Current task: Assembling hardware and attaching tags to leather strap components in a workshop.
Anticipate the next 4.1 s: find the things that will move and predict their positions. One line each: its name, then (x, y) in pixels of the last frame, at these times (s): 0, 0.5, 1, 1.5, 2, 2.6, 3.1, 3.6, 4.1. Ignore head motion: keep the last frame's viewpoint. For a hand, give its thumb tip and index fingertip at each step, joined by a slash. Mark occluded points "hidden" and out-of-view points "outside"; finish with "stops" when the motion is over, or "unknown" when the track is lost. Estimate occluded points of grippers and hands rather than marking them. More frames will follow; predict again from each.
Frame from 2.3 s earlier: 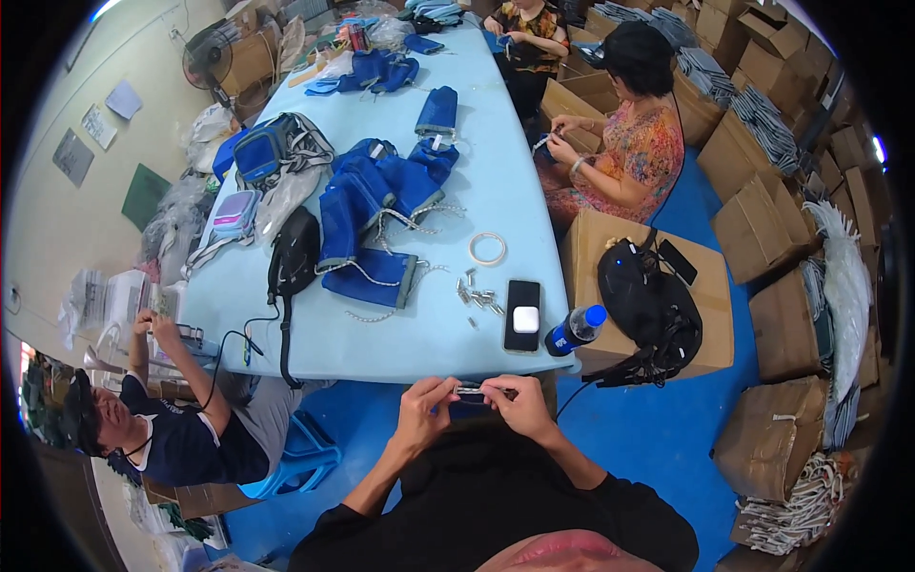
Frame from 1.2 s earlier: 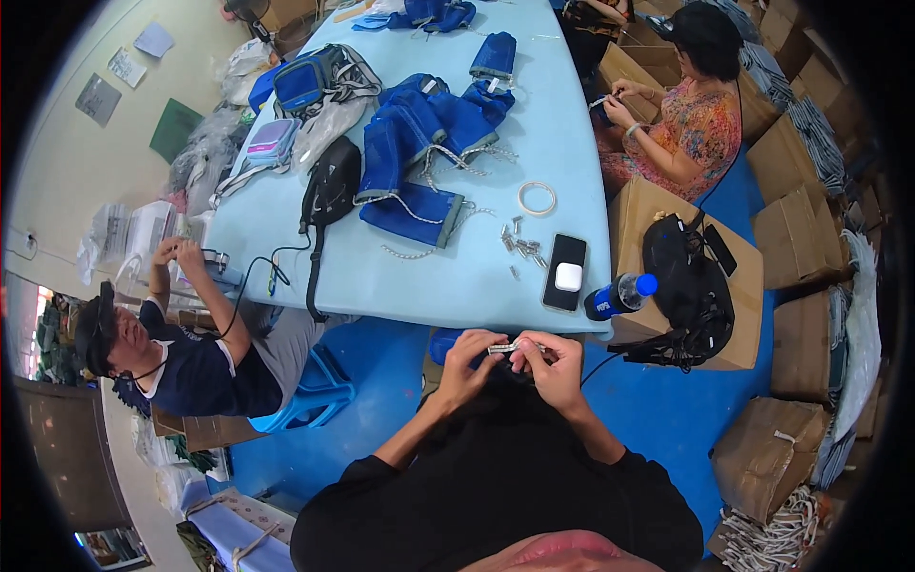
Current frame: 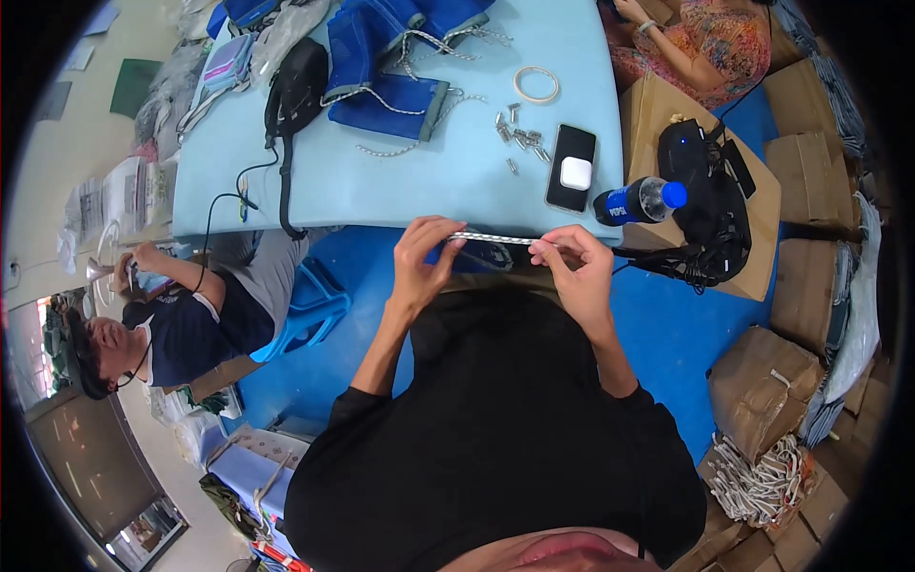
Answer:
blue mesh drawstring pouch: (480, 256) (436, 255) (430, 254) (473, 264) (438, 256) (459, 257) (459, 250) (464, 251) (453, 252)
left hand: (461, 240)/(462, 224) (519, 263)/(520, 244) (515, 235)/(515, 217) (481, 235)/(479, 230) (497, 245)/(505, 247) (515, 277)/(518, 281) (516, 267)/(515, 262) (529, 276)/(530, 266) (517, 268)/(523, 262)
right hand: (538, 241)/(542, 241) (524, 247)/(529, 245) (513, 246)/(511, 228) (513, 251)/(501, 237) (522, 270)/(499, 257) (528, 297)/(534, 291) (532, 265)/(530, 275) (539, 269)/(530, 273) (530, 272)/(525, 269)

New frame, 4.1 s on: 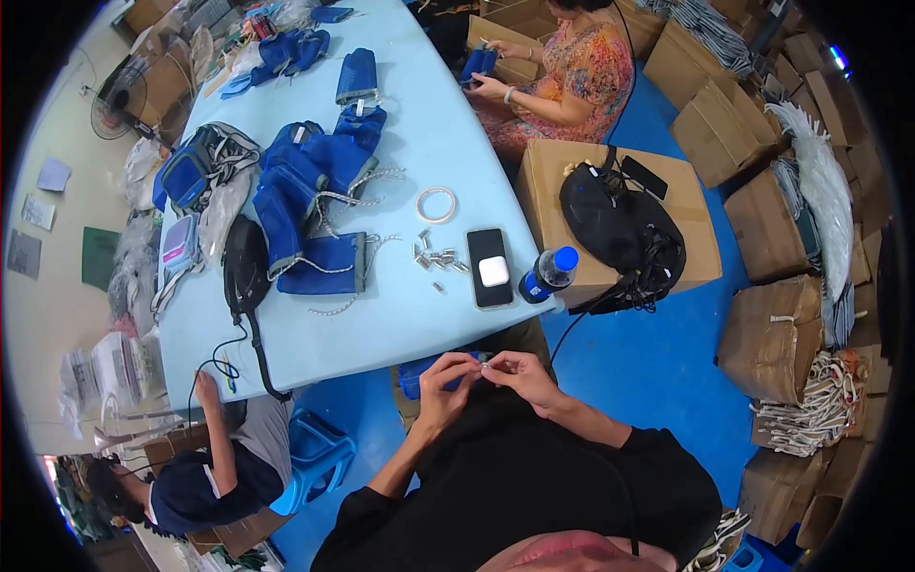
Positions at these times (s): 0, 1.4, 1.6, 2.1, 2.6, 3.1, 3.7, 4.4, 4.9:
blue mesh drawstring pouch: (415, 378) (413, 379) (413, 380) (413, 378) (419, 380) (408, 386) (406, 385) (400, 392) (397, 391)
left hand: (474, 371)/(476, 365) (479, 369)/(478, 360) (480, 371)/(480, 363) (479, 372)/(479, 365) (478, 366)/(483, 365) (462, 384)/(462, 393) (457, 397)/(457, 407) (462, 433)/(454, 439) (468, 429)/(464, 432)
right hand: (485, 371)/(482, 370) (488, 364)/(484, 364) (491, 362)/(484, 364) (486, 366)/(485, 364) (485, 355)/(485, 355) (489, 361)/(489, 362) (481, 388)/(485, 391) (497, 430)/(511, 431) (478, 415)/(485, 430)

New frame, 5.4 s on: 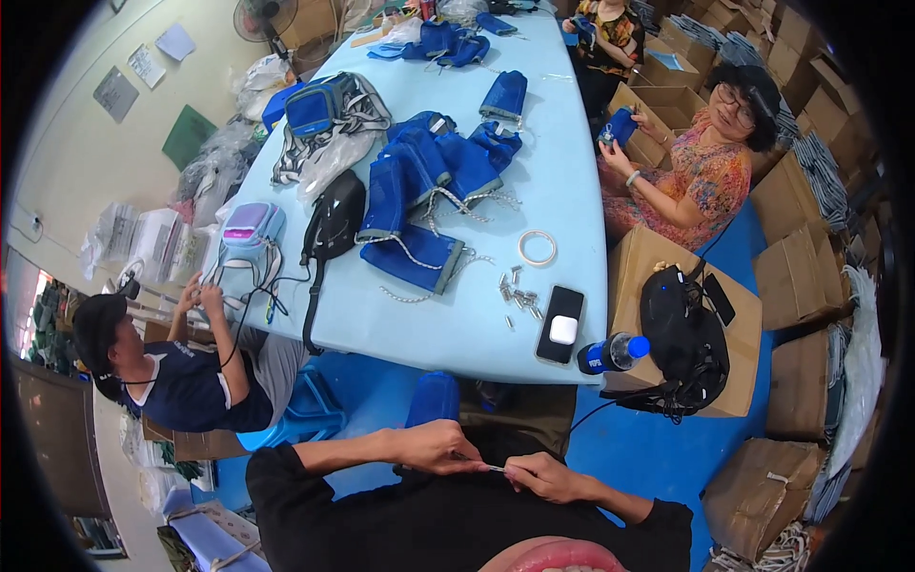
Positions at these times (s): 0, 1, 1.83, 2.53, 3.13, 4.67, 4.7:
blue mesh drawstring pouch: (435, 400) (483, 425) (472, 359) (453, 340) (448, 304) (484, 97) (484, 97)
left hand: (478, 471)/(475, 468) (455, 362)/(464, 385) (455, 383)/(442, 354) (437, 350)/(440, 337) (423, 301)/(428, 302) (462, 209)/(458, 195) (470, 201)/(463, 185)
right hand: (506, 470)/(513, 481) (493, 392)/(463, 406) (480, 359)/(500, 319) (508, 391)/(503, 386) (519, 373)/(511, 374) stops

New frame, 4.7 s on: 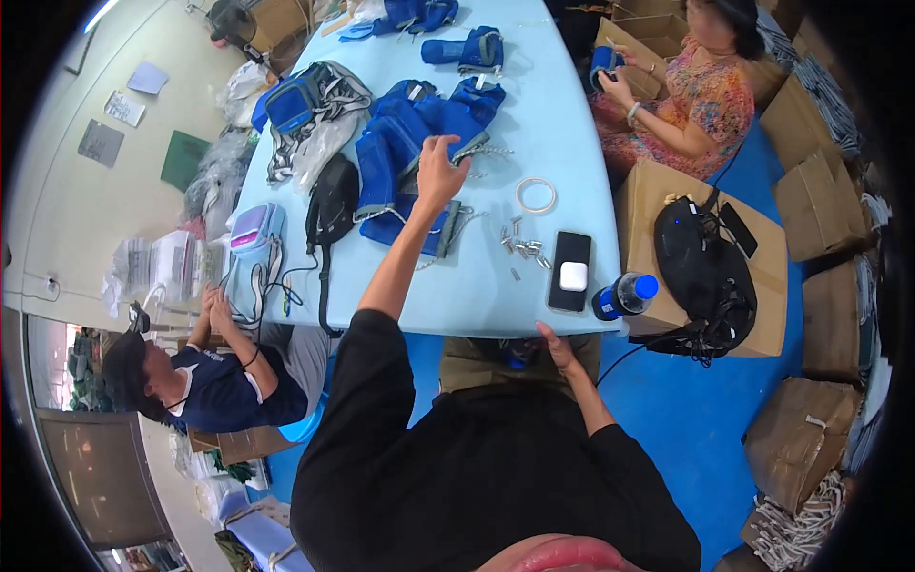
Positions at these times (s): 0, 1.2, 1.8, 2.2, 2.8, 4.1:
blue mesh drawstring pouch: (459, 126) (433, 222) (479, 254) (496, 246) (502, 253) (510, 257)
left hand: (467, 158)/(457, 143) (436, 246)/(431, 244) (484, 299)/(470, 286) (486, 312)/(481, 293) (474, 310)/(477, 324) (417, 311)/(418, 324)
right hand: (539, 323)/(532, 324) (532, 343)/(537, 347) (502, 290)/(503, 278) (522, 267)/(524, 258) (541, 254)/(541, 244) (540, 291)/(534, 269)

